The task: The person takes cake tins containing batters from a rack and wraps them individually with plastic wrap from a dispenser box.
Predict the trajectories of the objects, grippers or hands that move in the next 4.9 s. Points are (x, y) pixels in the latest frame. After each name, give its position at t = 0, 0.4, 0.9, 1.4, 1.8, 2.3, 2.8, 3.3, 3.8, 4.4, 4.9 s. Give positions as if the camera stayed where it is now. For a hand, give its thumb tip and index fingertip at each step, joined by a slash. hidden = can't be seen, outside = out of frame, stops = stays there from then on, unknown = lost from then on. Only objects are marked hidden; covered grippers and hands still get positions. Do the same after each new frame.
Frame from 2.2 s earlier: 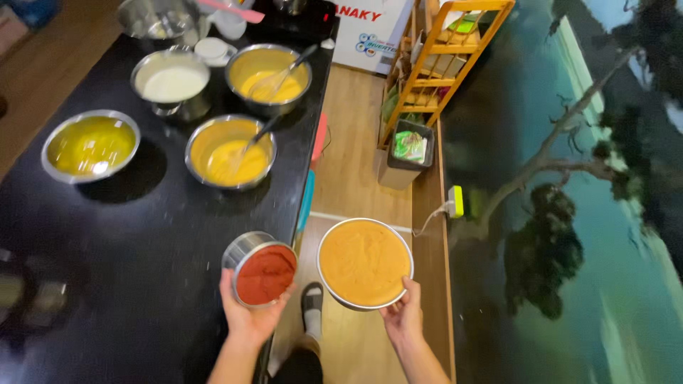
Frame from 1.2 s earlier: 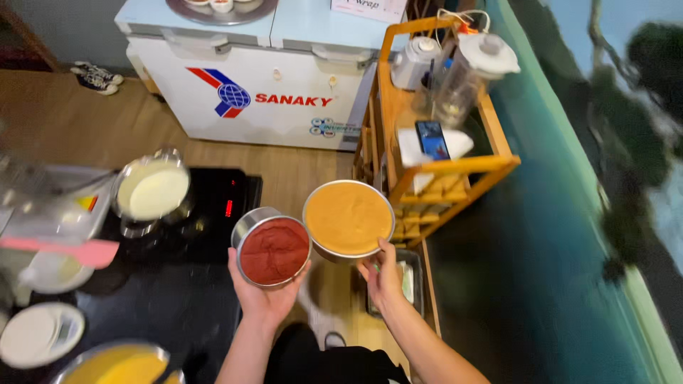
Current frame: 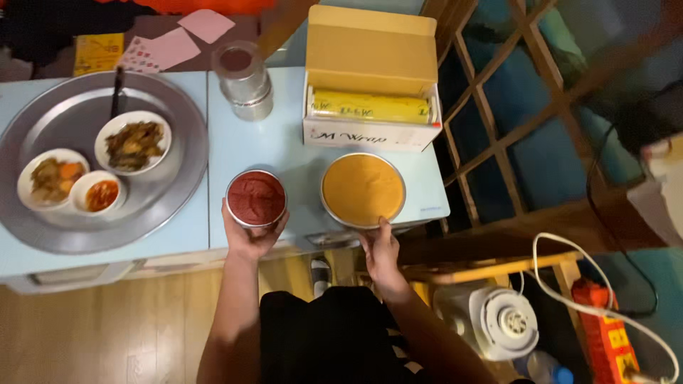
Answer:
small tin of red cake: (256, 199) (251, 170) stops
sheet of clear plastic wrap: hidden hidden (371, 119) (383, 86) (364, 175) (363, 175) (363, 178) (366, 166) (363, 156) (364, 164) (362, 176)
left hand: (231, 191)/(257, 195) (254, 217)/(280, 215) (328, 120)/(317, 124) (316, 66)/(329, 84) (313, 232)/(307, 242) (304, 194)/(301, 196) (440, 135)/(443, 127) (348, 118)/(351, 119) (372, 197)/(366, 157) (375, 192)/(345, 146) (338, 172)/(321, 150)
right hand: (380, 216)/(372, 225) (404, 196)/(399, 195) (419, 117)/(426, 120) (467, 102)/(457, 114) (409, 225)/(413, 239) (430, 190)/(430, 191) (424, 142)/(422, 144) (426, 131)/(424, 134) (382, 151)/(387, 143) (370, 156)/(385, 143) (359, 140)/(376, 155)

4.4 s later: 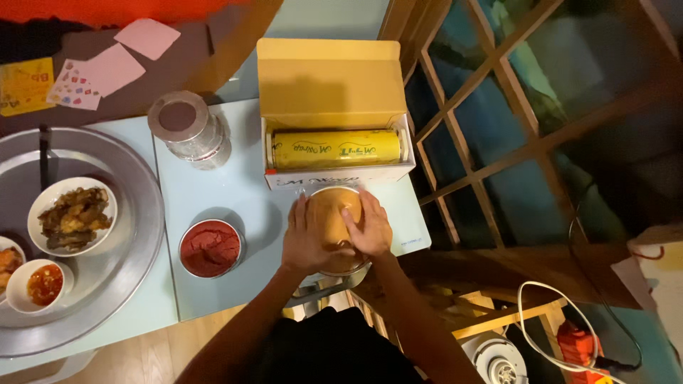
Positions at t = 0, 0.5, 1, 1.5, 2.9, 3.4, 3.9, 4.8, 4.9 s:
small tin of red cake: (210, 247) (210, 247) (210, 247) (210, 247) (142, 310) (338, 212) stops
large tin of orange cake: (335, 228) (336, 231) (337, 230) (319, 234) (209, 238) (191, 241) stops
sheet of clear plastic wrap: (335, 224) (335, 231) (336, 230) (314, 235) (204, 241) (192, 241) stops
sheet of clear plastic wrap: hidden hidden hidden hidden hidden hidden (338, 170) (334, 215) (333, 214)
left hand: (351, 247)/(313, 200) (309, 226)/(288, 202) (336, 279)/(297, 222) (344, 304)/(284, 246) (115, 353)/(128, 347) (312, 215)/(312, 226) (287, 167)/(280, 167) (291, 254)/(277, 269) (281, 227)/(270, 239)
right hand: (341, 210)/(357, 188) (327, 190)/(348, 198) (367, 193)/(361, 210) (358, 213)/(354, 209) (251, 226)/(259, 218) (396, 163)/(397, 167) (391, 157)/(397, 159) (363, 261)/(376, 268) (346, 240)/(353, 248)

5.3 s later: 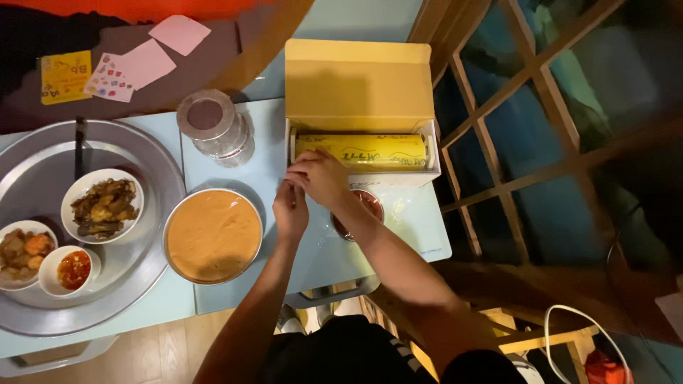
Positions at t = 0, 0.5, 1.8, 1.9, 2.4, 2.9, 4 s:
small tin of red cake: (361, 213) (361, 215) (372, 225) (367, 229) (252, 193) (198, 83) hidden
sheet of clear plastic wrap: (357, 213) (366, 217) (373, 226) (368, 231) (231, 190) (159, 80) hidden
left hand: (294, 185)/(299, 187) (376, 234)/(354, 200) (388, 264)/(351, 192) (381, 271)/(347, 196) (251, 228)/(200, 142) (176, 235)/(171, 219) outside
right hand: (286, 173)/(288, 170) (399, 188)/(407, 191) (380, 198)/(385, 205) (374, 208)/(369, 204) (262, 228)/(273, 137) (169, 109)/(209, 53) outside

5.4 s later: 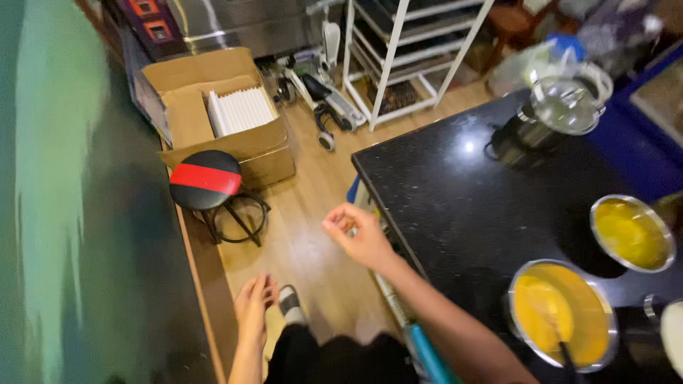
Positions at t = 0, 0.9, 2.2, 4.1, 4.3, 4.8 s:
left hand: (264, 274)/(270, 277) (356, 13)/(354, 20) outside outside outside outside
right hand: (325, 226)/(327, 226) (382, 35)/(384, 35) outside outside outside outside

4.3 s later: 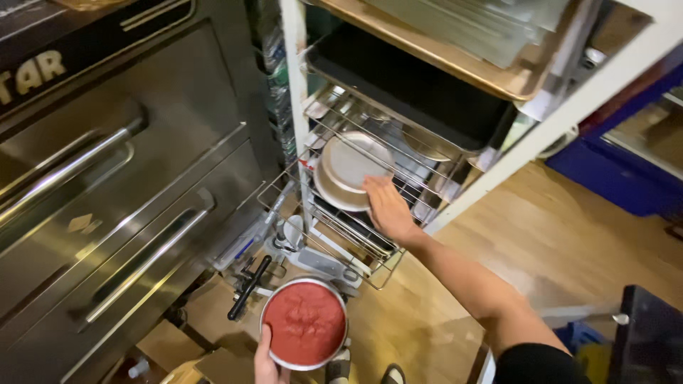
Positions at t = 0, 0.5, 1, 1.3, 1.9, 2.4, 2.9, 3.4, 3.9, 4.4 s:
medium tin of red cake: (305, 323) (343, 258) (416, 267) outside hidden hidden hidden hidden hidden hidden
large tin of orange cake: (353, 171) (470, 315) outside outside hidden hidden hidden hidden hidden hidden
left hand: (267, 323)/(284, 311) (299, 248)/(319, 239) (366, 268)/(374, 257) outside outside unknown
right hand: (370, 202)/(364, 183) (452, 365)/(484, 334) outside outside unknown

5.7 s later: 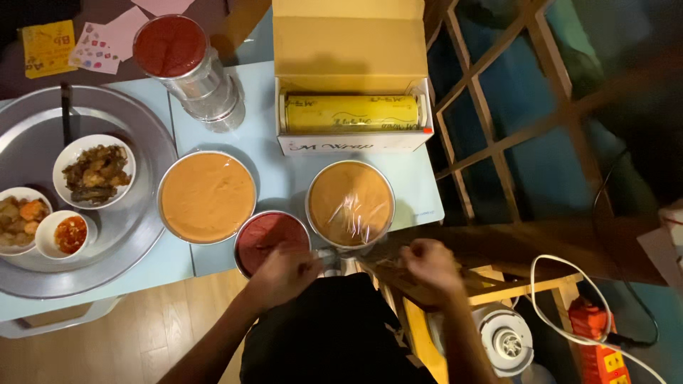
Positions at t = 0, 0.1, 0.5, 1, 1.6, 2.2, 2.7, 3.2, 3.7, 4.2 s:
large tin of orange cake: (350, 204) (350, 204) (350, 204) (350, 204) (350, 204) (350, 204) (350, 204) (350, 204) (350, 204) (372, 181)
sheet of clear plastic wrap: (352, 203) (351, 202) (352, 185) (353, 183) (355, 179) (357, 182) (354, 174) (349, 176) (355, 182) (367, 179)
left hand: (320, 261)/(305, 273) (332, 258)/(318, 267) (338, 247)/(330, 252) (325, 232)/(322, 233) (312, 195)/(301, 200) (430, 126)/(431, 129) (269, 145)/(266, 133) (320, 175)/(321, 169) (305, 161)/(308, 175) (308, 162)/(316, 168)
right hand: (403, 252)/(405, 254) (393, 244)/(396, 250) (394, 218)/(392, 227) (387, 234)/(396, 238) (417, 153)/(411, 149) (416, 137)/(411, 138) (412, 137)/(403, 154) (398, 154)/(396, 175) (405, 154)/(401, 175) (424, 142)/(422, 164)

